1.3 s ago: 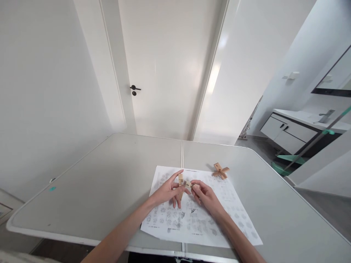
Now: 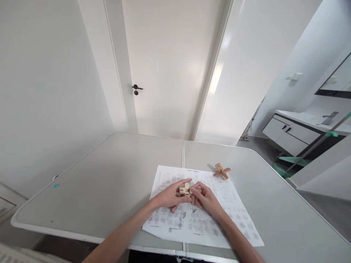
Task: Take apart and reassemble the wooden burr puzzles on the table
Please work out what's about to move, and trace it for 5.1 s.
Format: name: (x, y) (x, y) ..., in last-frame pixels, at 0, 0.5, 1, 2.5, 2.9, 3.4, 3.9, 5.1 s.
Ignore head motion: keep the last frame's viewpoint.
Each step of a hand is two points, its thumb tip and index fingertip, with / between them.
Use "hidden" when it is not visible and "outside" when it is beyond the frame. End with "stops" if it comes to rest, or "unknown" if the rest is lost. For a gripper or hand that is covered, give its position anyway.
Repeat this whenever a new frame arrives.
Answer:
light wooden notched puzzle piece: (186, 188) (186, 189) (187, 195) (188, 191) (189, 191) (188, 191) (184, 182) (183, 182)
light wooden notched puzzle piece: (184, 191) (183, 190) (184, 193) (185, 188) (185, 188) (185, 187) (182, 179) (183, 179)
light wooden C-notched puzzle piece: (183, 204) (183, 204) (183, 204) (183, 204) (183, 204) (183, 204) (183, 204) (193, 185)
left hand: (192, 200)/(192, 179) (192, 199)/(193, 182) (194, 211)/(195, 186) (193, 204)/(189, 186) (192, 204)/(190, 185) (192, 204)/(190, 186) (191, 191)/(184, 177) (189, 189)/(185, 178)
right hand: (193, 188)/(193, 193) (193, 187)/(191, 191) (192, 188)/(193, 193) (193, 187)/(192, 189) (194, 185)/(193, 190) (193, 186)/(192, 190) (195, 185)/(192, 184) (192, 193)/(193, 178)

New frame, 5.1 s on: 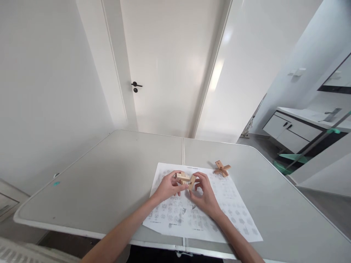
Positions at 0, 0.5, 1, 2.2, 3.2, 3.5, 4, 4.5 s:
light wooden notched puzzle piece: (183, 180) (182, 179) (183, 180) (182, 180) (184, 181) (186, 184) (189, 189) (186, 188)
light wooden notched puzzle piece: (183, 177) (183, 177) (182, 177) (181, 179) (183, 178) (184, 180) (186, 185) (184, 187)
left hand: (189, 187)/(184, 176) (189, 187)/(185, 176) (189, 189)/(186, 178) (188, 186)/(186, 179) (188, 185)/(187, 177) (191, 195)/(188, 176) (193, 201)/(193, 180) (191, 196)/(192, 180)
right hand: (192, 191)/(193, 176) (191, 190)/(192, 176) (191, 191)/(189, 179) (191, 192)/(190, 178) (190, 189)/(192, 173) (196, 181)/(190, 175) (194, 184)/(188, 180) (193, 184)/(189, 188)

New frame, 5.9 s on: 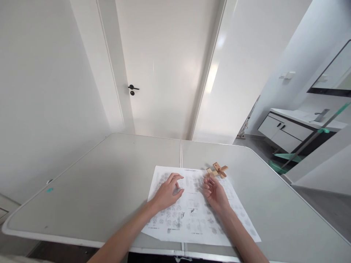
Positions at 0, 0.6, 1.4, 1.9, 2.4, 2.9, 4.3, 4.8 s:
brown wooden notched puzzle slat: (220, 170) (220, 170) (220, 170) (220, 170) (220, 170) (220, 170) (192, 186) (184, 187)
brown wooden notched puzzle slat: (219, 169) (219, 169) (219, 169) (219, 169) (219, 169) (219, 169) (191, 184) (184, 186)
brown wooden slotted puzzle slat: (222, 170) (222, 170) (222, 170) (222, 170) (222, 170) (222, 170) (191, 187) (185, 188)
left hand: (182, 190)/(186, 181) (180, 191)/(182, 195) (181, 192)/(183, 196) (181, 193)/(183, 196) (181, 193)/(183, 196) (180, 191)/(182, 195) (189, 203)/(185, 174) (189, 203)/(185, 179)
right hand: (209, 177)/(211, 180) (204, 177)/(206, 181) (204, 176)/(206, 180) (204, 177)/(206, 181) (205, 176)/(207, 180) (221, 174)/(227, 175) (200, 181)/(203, 193) (193, 186)/(189, 185)

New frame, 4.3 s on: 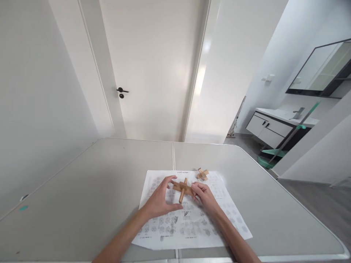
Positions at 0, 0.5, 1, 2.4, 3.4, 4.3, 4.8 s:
brown wooden notched puzzle slat: (184, 189) (176, 191) (176, 192) (175, 193) (173, 191) (178, 194) (176, 193)
brown wooden notched puzzle slat: (183, 188) (176, 190) (175, 192) (174, 193) (171, 191) (177, 194) (175, 192)
brown wooden slotted puzzle slat: (183, 191) (177, 193) (177, 193) (177, 194) (176, 190) (177, 196) (176, 195)
left hand: (182, 207)/(176, 177) (182, 208)/(177, 183) (181, 209)/(178, 183) (181, 210)/(177, 184) (176, 201)/(173, 178) (183, 217)/(178, 177) (183, 213)/(179, 182)
right hand: (192, 184)/(195, 196) (185, 189)/(182, 189) (184, 190)/(182, 191) (184, 190)/(181, 192) (186, 187)/(181, 181) (184, 191)/(190, 200) (183, 189)/(187, 198)

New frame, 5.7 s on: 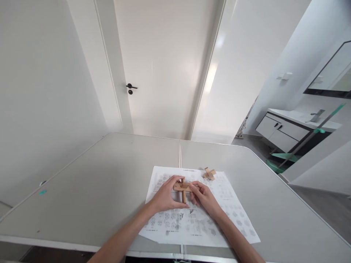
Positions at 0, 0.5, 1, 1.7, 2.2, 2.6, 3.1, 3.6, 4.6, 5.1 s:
brown wooden notched puzzle slat: (183, 188) (193, 175) (183, 187) (190, 188) stops
brown wooden notched puzzle slat: (182, 188) (179, 182) (172, 178) (178, 181) (182, 187) (181, 185) (179, 184) (182, 182) stops
brown wooden slotted puzzle slat: (184, 191) (180, 185) (174, 177) (180, 182) (185, 189) (185, 190) (185, 189) (187, 186) (188, 186) (190, 184)
left hand: (189, 209)/(186, 180) (187, 200)/(178, 172) (165, 169)/(178, 177) (173, 172)/(185, 177) (180, 178)/(191, 180) (177, 175)/(189, 180) (174, 173)/(187, 178) (177, 174)/(187, 175) (183, 177)/(189, 177) (175, 172)/(177, 178)
right hand: (191, 184)/(189, 189) (201, 177)/(198, 181) (190, 186)/(189, 189) (188, 193)/(190, 175) (185, 202)/(188, 176) (188, 202)/(189, 177) (188, 202)/(188, 178) (188, 197)/(190, 175) (190, 198)/(191, 174) (189, 194)/(192, 172)

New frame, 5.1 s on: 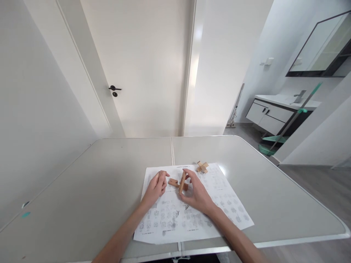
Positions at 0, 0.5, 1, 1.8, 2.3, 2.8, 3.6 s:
brown wooden notched puzzle slat: (183, 186) (183, 186) (183, 186) (183, 186) (176, 190) (175, 190) (173, 191)
brown wooden notched puzzle slat: (173, 182) (174, 182) (166, 190) (168, 192) stops
left hand: (166, 173)/(169, 178) (171, 179)/(173, 186) (168, 179)/(168, 181) (165, 180)/(168, 180) (179, 202)/(179, 180) (177, 199)/(178, 180) (178, 205)/(179, 179)

